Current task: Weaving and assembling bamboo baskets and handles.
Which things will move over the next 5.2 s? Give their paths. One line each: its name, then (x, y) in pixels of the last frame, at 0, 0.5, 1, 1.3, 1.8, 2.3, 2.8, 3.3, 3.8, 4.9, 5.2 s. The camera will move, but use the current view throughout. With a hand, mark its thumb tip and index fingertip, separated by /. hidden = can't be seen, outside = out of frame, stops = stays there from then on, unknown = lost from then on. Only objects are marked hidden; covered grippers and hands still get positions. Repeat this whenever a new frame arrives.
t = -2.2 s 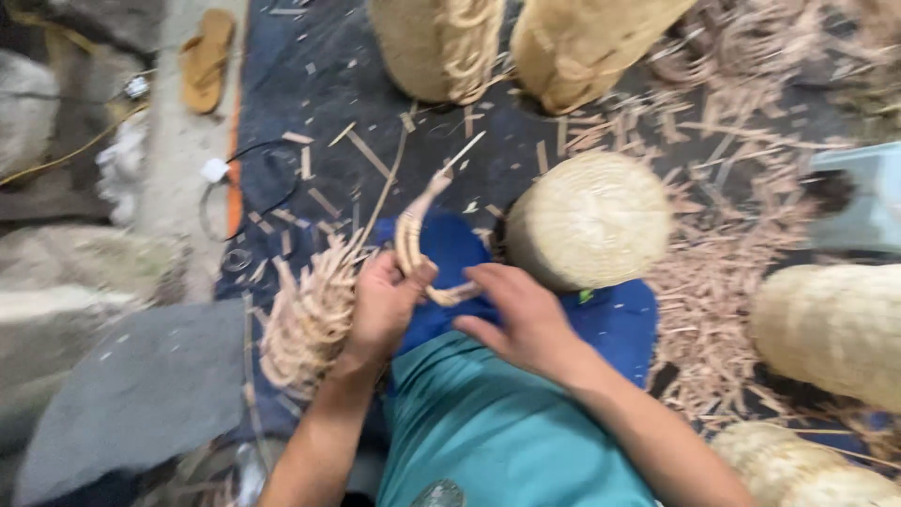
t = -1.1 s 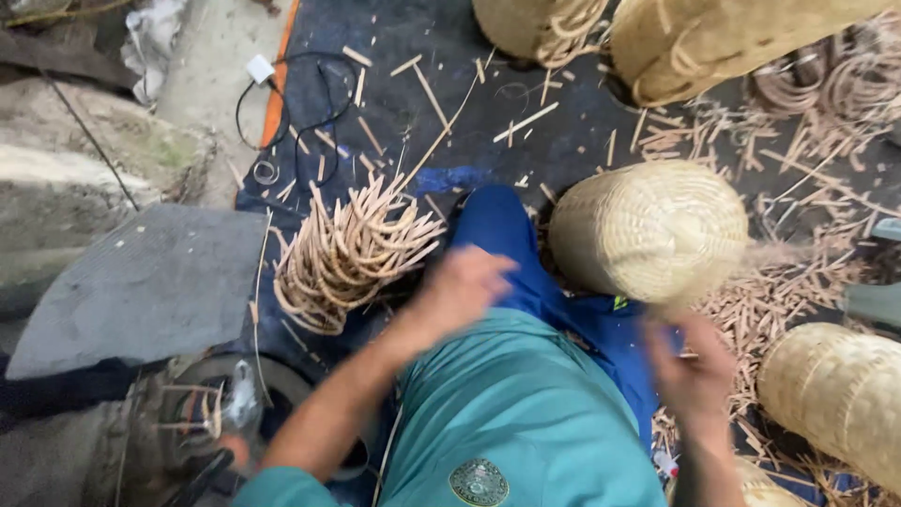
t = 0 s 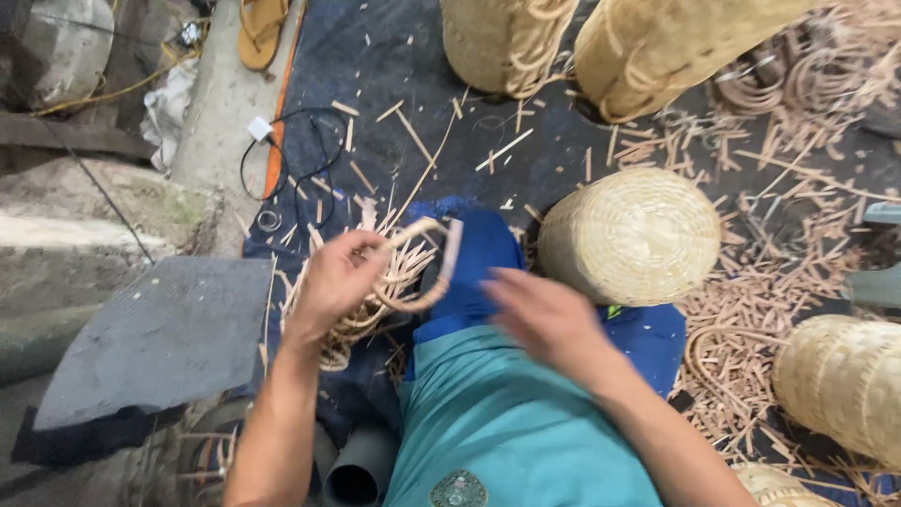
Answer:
bunch of curved rattan handles: (418, 265) (434, 244) (533, 259) (550, 252) (533, 260) (529, 264) (531, 261) (546, 254) (515, 259) (513, 264) (522, 271)
left hand: (384, 257)/(387, 245) (383, 245)/(378, 234) (519, 306)/(520, 287) (536, 301)/(534, 283) (527, 302)/(527, 290) (528, 306)/(524, 294) (383, 276)/(389, 271) (380, 249)/(374, 238) (502, 288)/(506, 264) (504, 281)/(505, 259) (499, 277)/(511, 264)
right hand: (496, 319)/(489, 285) (543, 314)/(528, 283) (564, 254)/(582, 222) (545, 293)/(538, 280) (534, 308)/(528, 289) (527, 314)/(527, 294) (528, 313)/(529, 293) (536, 301)/(537, 287) (520, 312)/(515, 292) (521, 311)/(518, 290) (528, 312)/(527, 295)

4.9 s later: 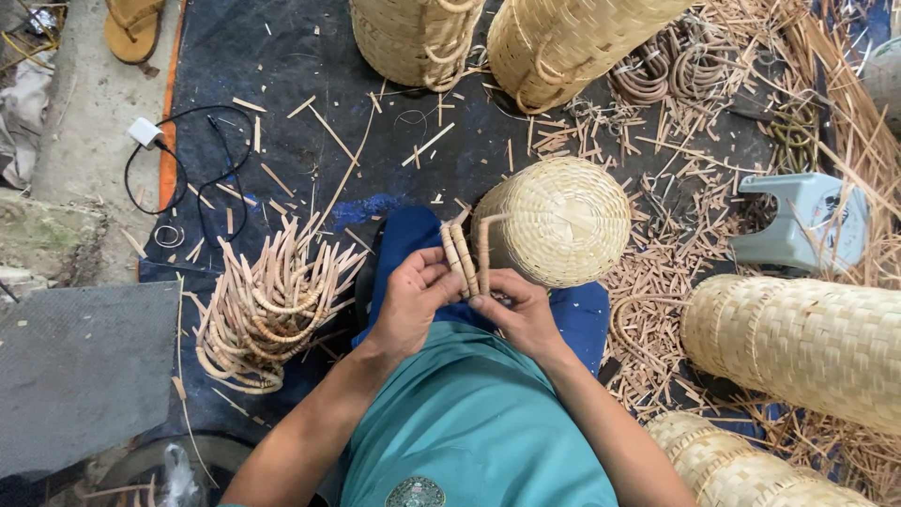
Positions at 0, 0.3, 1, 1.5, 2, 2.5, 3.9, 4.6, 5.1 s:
bunch of curved rattan handles: (466, 256) (474, 264) (465, 272) (472, 249) (465, 262) (475, 265) (485, 256) (478, 264) (524, 283)
left hand: (457, 273)/(457, 252) (451, 271)/(462, 257) (295, 296)/(304, 289) (386, 272)/(382, 254) (455, 283)/(450, 261) (344, 324)/(337, 313) (476, 285)/(476, 272) (475, 290)/(479, 283) (363, 174)/(362, 172)
right hand: (473, 304)/(471, 283) (480, 304)/(479, 288) (472, 314)/(471, 299) (475, 297)/(475, 284) (471, 305)/(466, 289) (471, 307)/(468, 292) (482, 297)/(481, 282) (476, 309)/(474, 291) (506, 326)/(510, 304)

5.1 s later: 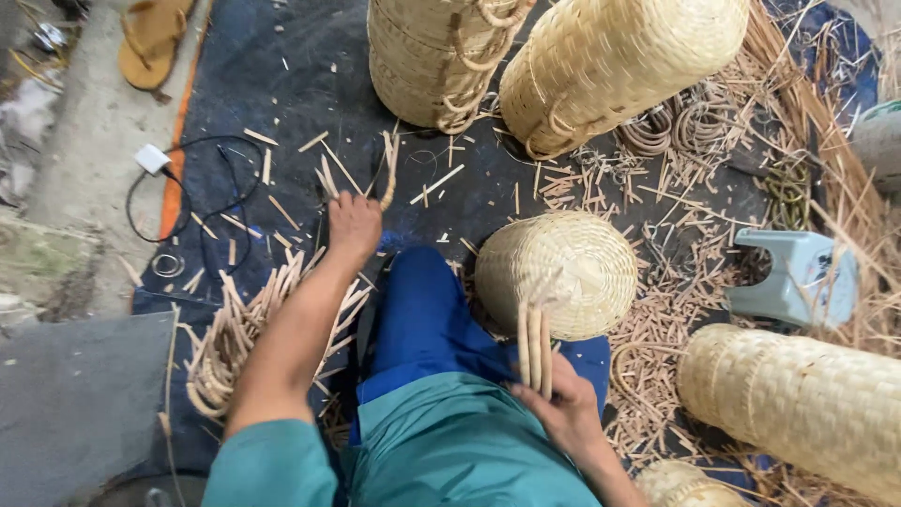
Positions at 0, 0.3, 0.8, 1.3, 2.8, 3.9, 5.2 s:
bunch of curved rattan handles: (535, 345) (535, 343) (517, 322) (507, 333) (513, 328) (505, 329) (474, 337)
pair of curved rattan handles: (360, 183) (368, 162) (367, 180) stops
left hand: (371, 214)/(370, 211) (380, 193)/(377, 189) (302, 226)/(300, 221) (293, 356)/(280, 368) (496, 355)/(497, 329) (281, 375)/(274, 363) (378, 363)/(377, 354)
right hand: (514, 391)/(520, 367) (513, 391)/(515, 369) (494, 375)/(496, 355) (487, 382)/(488, 360) (497, 377)/(502, 351) (493, 372)/(492, 354) (470, 382)/(469, 365)

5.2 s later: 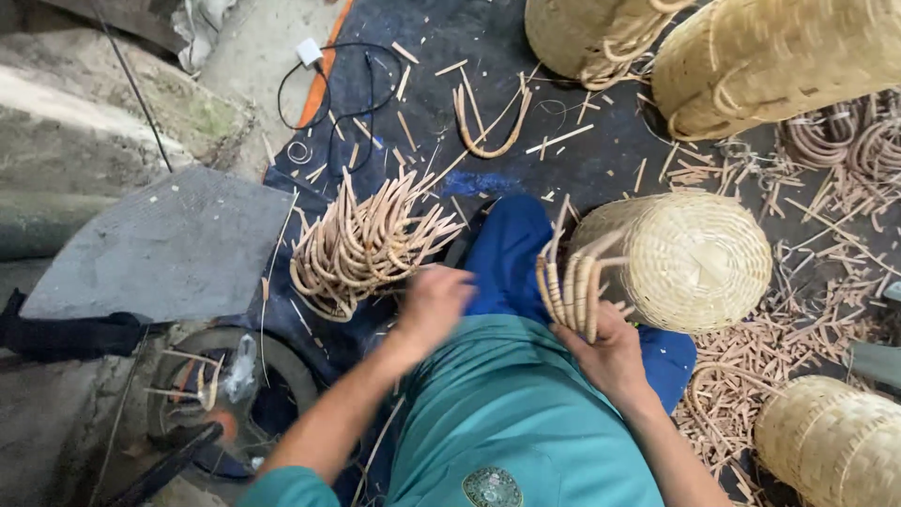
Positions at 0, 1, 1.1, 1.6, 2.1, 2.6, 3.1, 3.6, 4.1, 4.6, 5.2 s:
bunch of curved rattan handles: (570, 289) (577, 254) (566, 253) (578, 262) (562, 263) (597, 264) (738, 300) (707, 331) (571, 256) (564, 259) (573, 280)
pair of curved rattan handles: hidden hidden hidden hidden hidden (539, 254) (449, 157) (432, 100) (458, 127) stops
left hand: (469, 291)/(469, 284) (529, 271)/(520, 258) (547, 274)/(539, 261) (557, 283)/(549, 265) (546, 277)/(541, 264) (530, 269)/(536, 267) (459, 203)/(461, 196) (461, 136)/(458, 130) (532, 270)/(536, 263) (560, 287)/(570, 268) (498, 291)/(498, 277)
right hand: (556, 330)/(559, 314) (558, 294)/(562, 285) (555, 295)/(558, 279) (557, 301)/(558, 282) (545, 309)/(546, 292) (594, 298)/(592, 290) (708, 331)/(727, 307) (668, 353)/(690, 327) (570, 284)/(579, 286) (566, 306)/(569, 304) (561, 314)/(569, 292)

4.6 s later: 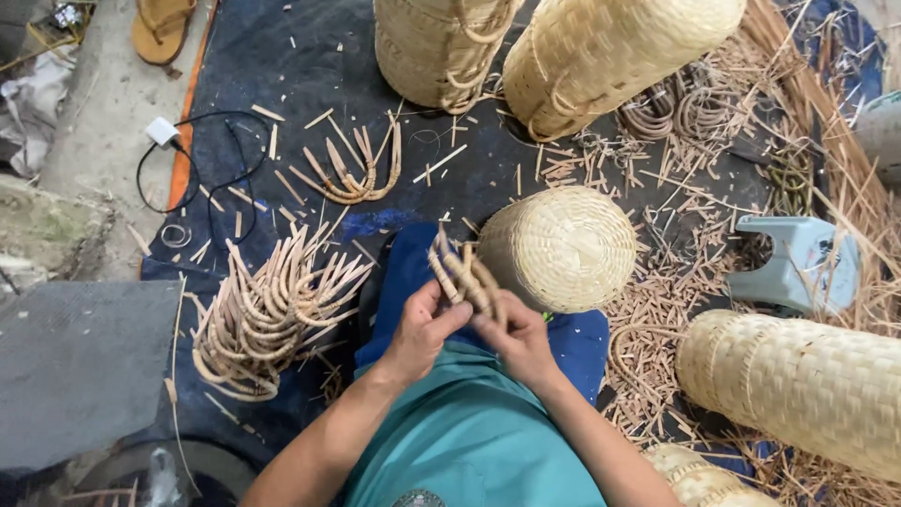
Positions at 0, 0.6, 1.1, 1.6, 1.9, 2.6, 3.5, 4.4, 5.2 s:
bunch of curved rattan handles: (466, 279) (481, 295) (489, 294) (479, 287) (484, 285) (467, 287) (467, 290) (453, 294) (514, 271)
left hand: (467, 306)/(473, 286) (415, 323)/(413, 309) (289, 328)/(289, 317) (366, 295)/(362, 277) (475, 318)/(468, 279) (462, 311)/(448, 290) (458, 307)/(468, 302) (447, 321)/(453, 309) (409, 285)/(407, 266)
right hand: (478, 322)/(481, 319) (478, 330)/(480, 306) (492, 328)/(484, 302) (470, 335)/(470, 302) (484, 333)/(484, 300) (477, 331)/(475, 304) (463, 345)/(457, 320) (470, 343)/(455, 317) (514, 306)/(512, 290)

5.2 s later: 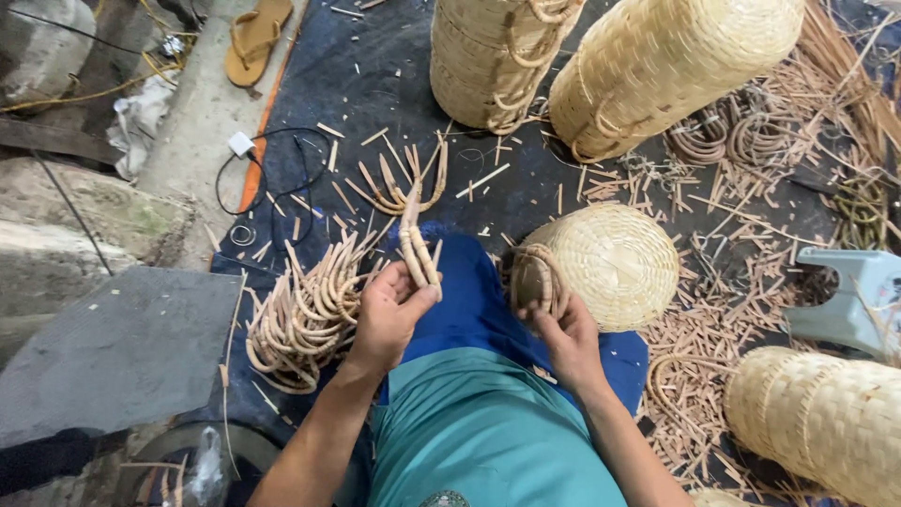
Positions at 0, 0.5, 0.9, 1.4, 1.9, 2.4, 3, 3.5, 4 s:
bunch of curved rattan handles: (539, 279) (523, 275) (550, 286) (545, 293) (523, 291) (480, 269) (496, 288) (491, 288) (525, 272)
pair of curved rattan handles: (417, 249) (475, 270) (460, 233) (388, 148) (381, 143) (395, 154) stops
left hand: (435, 288)/(434, 269) (485, 302)/(487, 287) (470, 279)/(466, 266) (395, 185)/(398, 184) (388, 175)/(385, 159) (479, 293)/(483, 285) (379, 319)/(389, 313) (334, 311)/(337, 304) (361, 309)/(360, 299)
right hand: (538, 313)/(537, 298) (492, 321)/(507, 306) (529, 329)/(539, 307) (521, 342)/(529, 323) (501, 339)/(511, 320) (474, 341)/(481, 299) (500, 326)/(505, 311) (498, 319)/(492, 305) (524, 306)/(519, 285)

